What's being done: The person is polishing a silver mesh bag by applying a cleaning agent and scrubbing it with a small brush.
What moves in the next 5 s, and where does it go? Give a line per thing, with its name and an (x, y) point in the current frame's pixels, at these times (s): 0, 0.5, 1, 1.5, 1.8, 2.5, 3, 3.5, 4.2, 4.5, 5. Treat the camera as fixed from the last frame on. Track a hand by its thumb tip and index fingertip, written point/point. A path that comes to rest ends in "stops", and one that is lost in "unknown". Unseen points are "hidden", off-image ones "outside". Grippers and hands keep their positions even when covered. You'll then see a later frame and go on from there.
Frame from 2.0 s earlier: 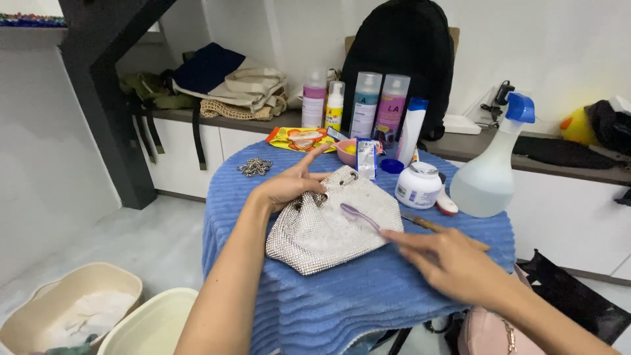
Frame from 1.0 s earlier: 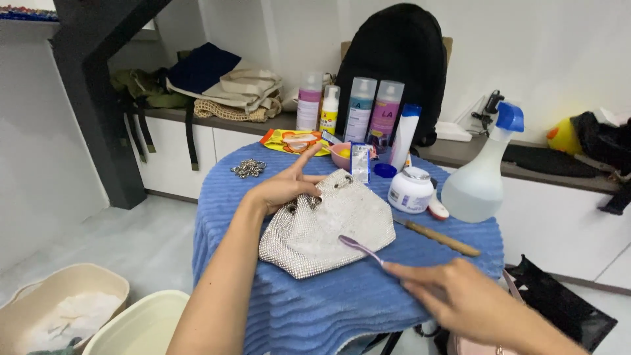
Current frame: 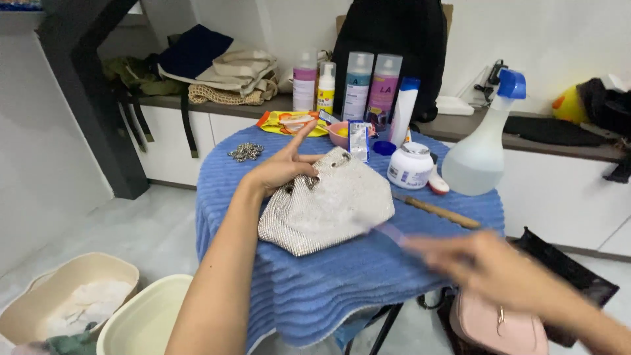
purple toothbrush: (393, 234) (418, 231) (383, 247) (415, 203) (383, 211) (380, 195) (342, 186) (359, 162) (347, 173) (347, 167) (332, 188)
left hand: (314, 177)/(319, 118) (314, 176)/(316, 118) (315, 176)/(318, 116) (315, 177)/(317, 117) (314, 176)/(316, 118) (315, 178)/(315, 120) (307, 171)/(313, 129) (298, 143)/(320, 130) (291, 129)/(315, 124) stops
right hand: (428, 252)/(400, 236) (443, 262)/(417, 237) (422, 276)/(393, 252) (438, 236)/(414, 213) (402, 229)/(380, 212) (400, 209)/(385, 201) (371, 211)/(356, 200) (381, 197)/(365, 184) (369, 198)/(356, 189) (369, 194)/(357, 184) (367, 205)/(351, 196)

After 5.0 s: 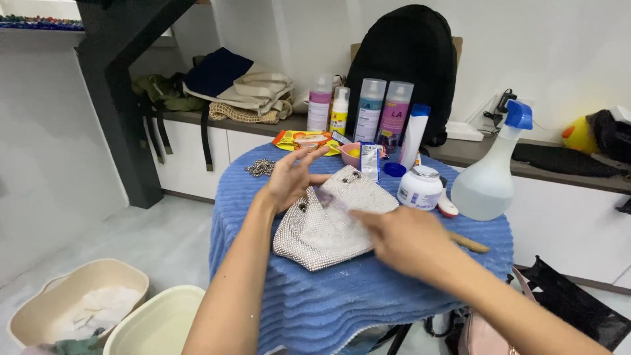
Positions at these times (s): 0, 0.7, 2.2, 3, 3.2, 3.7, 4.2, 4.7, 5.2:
purple toothbrush: (343, 207) (390, 203) (372, 199) (362, 221) (354, 196) (357, 197) (323, 211) (361, 199) (350, 219)
left hand: (304, 148)/(329, 145) (313, 149)/(334, 149) (307, 153)/(335, 187) (315, 159)/(334, 192) (313, 157)/(329, 185) (313, 154)/(332, 183) (290, 147)/(326, 185) (279, 149)/(334, 181) (285, 151)/(333, 193)
right hand: (377, 225)/(361, 216) (409, 230)/(393, 214) (388, 232)/(375, 206) (387, 262)/(368, 232) (379, 236)/(363, 214) (384, 236)/(370, 221) (359, 252)/(342, 230) (377, 239)/(366, 223) (387, 257)/(369, 225)

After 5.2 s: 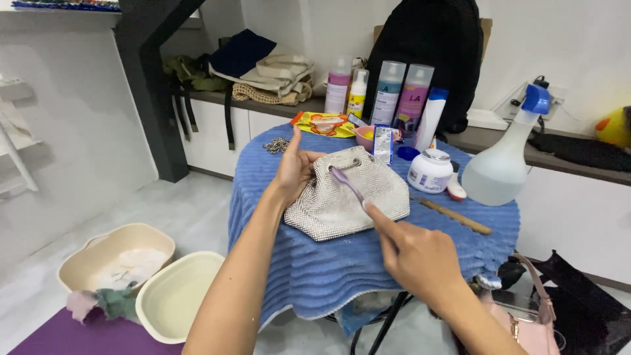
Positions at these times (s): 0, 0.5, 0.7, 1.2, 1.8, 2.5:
silver mesh bag: (348, 195) (349, 196) (351, 198) (342, 202) stops
purple toothbrush: (356, 193) (422, 177) (424, 177) (384, 197) (335, 187) (342, 205)
left hand: (299, 127)/(343, 169) (330, 149)/(344, 161) (343, 165)/(348, 159) (324, 164)/(319, 180) (296, 161)/(312, 165) (287, 148)/(317, 173)
right hand: (388, 230)/(374, 200) (430, 202)/(425, 183) (431, 202)/(427, 183) (399, 226)/(387, 201) (363, 211)/(352, 201) (363, 229)/(349, 213)

